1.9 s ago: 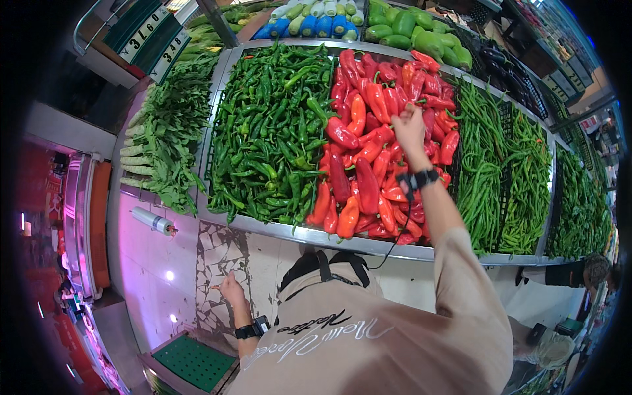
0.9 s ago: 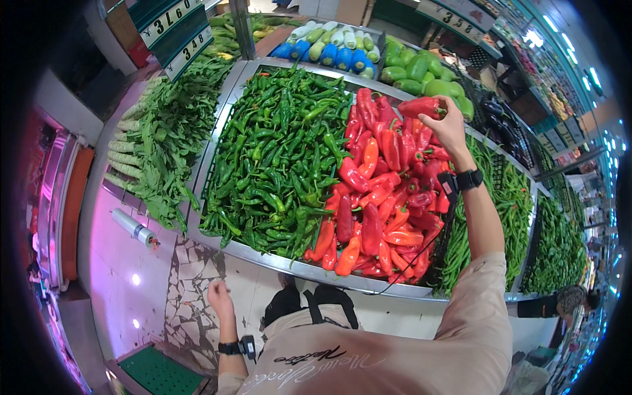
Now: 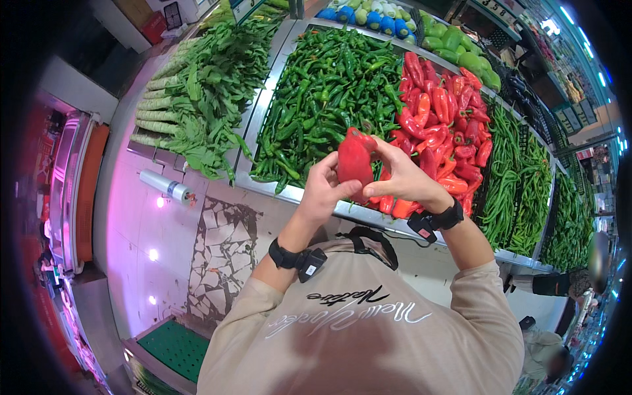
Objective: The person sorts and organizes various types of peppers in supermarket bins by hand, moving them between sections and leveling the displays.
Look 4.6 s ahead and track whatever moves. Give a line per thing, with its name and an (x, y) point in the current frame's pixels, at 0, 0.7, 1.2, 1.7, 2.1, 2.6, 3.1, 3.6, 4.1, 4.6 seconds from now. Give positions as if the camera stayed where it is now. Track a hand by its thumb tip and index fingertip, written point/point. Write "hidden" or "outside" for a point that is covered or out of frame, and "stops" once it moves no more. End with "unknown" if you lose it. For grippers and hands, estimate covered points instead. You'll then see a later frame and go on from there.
large red pepper: (354, 163) (371, 180) (417, 227) (409, 230) (423, 203) (451, 68) (435, 58) (444, 63) stops
left hand: (361, 183)/(359, 156) (363, 175)/(373, 176) (386, 212)/(390, 221) (406, 225)/(404, 226) (422, 192)/(419, 195) (455, 69)/(450, 71) (436, 62)/(427, 54) (442, 64)/(434, 64) (422, 210)/(420, 212) (368, 206)/(361, 209)
right hand: (360, 192)/(355, 144) (374, 207)/(380, 200) (414, 246)/(413, 243) (417, 253)/(426, 240) (456, 274)/(462, 266) (467, 290)/(474, 283) (445, 316)/(449, 313) (477, 285)/(477, 292) (500, 252)/(497, 259) (491, 251)/(490, 253)

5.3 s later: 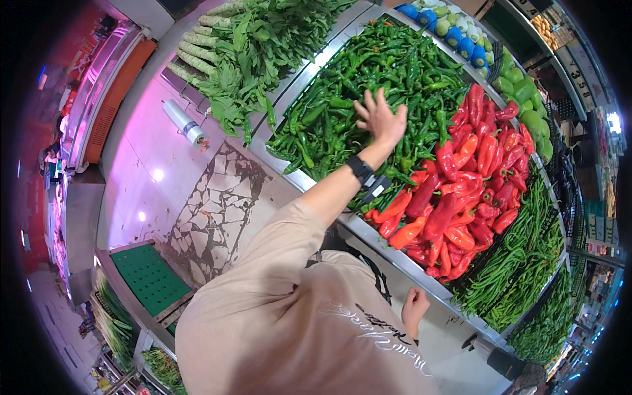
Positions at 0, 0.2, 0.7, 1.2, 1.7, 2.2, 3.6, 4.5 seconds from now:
left hand: (406, 111)/(385, 93) (416, 137)/(407, 109) (338, 143)/(341, 114) (307, 170)/(310, 151) (301, 158)/(306, 148) (301, 114)/(292, 120) (329, 93)/(326, 96) (361, 89)/(370, 90)
right hand: (414, 290)/(412, 292) (424, 280)/(423, 283) (374, 288)/(373, 288) (338, 210)/(344, 210) (373, 146)/(387, 138) (414, 100)/(442, 106) (373, 97)/(382, 98) (375, 101)/(380, 98)

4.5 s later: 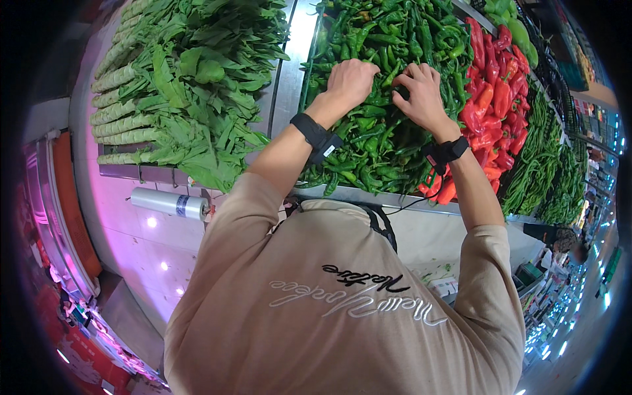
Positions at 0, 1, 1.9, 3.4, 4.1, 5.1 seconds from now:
left hand: (368, 76)/(376, 71) (359, 86)/(361, 86) (358, 87)/(359, 86) (302, 149)/(302, 147) (309, 157)/(308, 159) (293, 147)/(297, 148)
right hand: (398, 93)/(400, 86) (388, 74)/(384, 71) (384, 74)/(382, 74) (381, 290)/(380, 290) (429, 248)/(427, 247) (447, 206)/(443, 207)

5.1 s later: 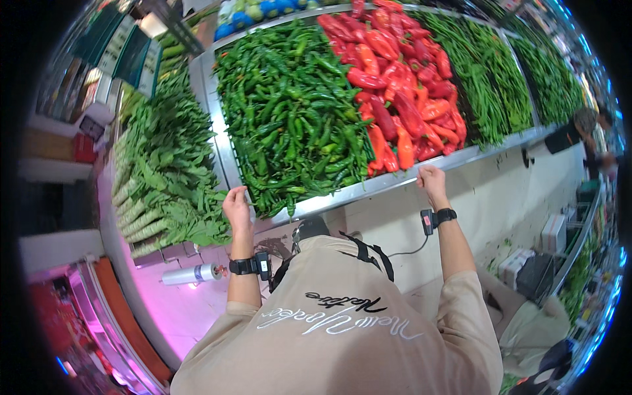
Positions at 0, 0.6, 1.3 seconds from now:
left hand: (241, 187)/(245, 188) (246, 171)/(244, 168) (257, 150)/(245, 150)
right hand: (419, 169)/(417, 171) (299, 104)/(317, 90) (329, 134)/(348, 122)

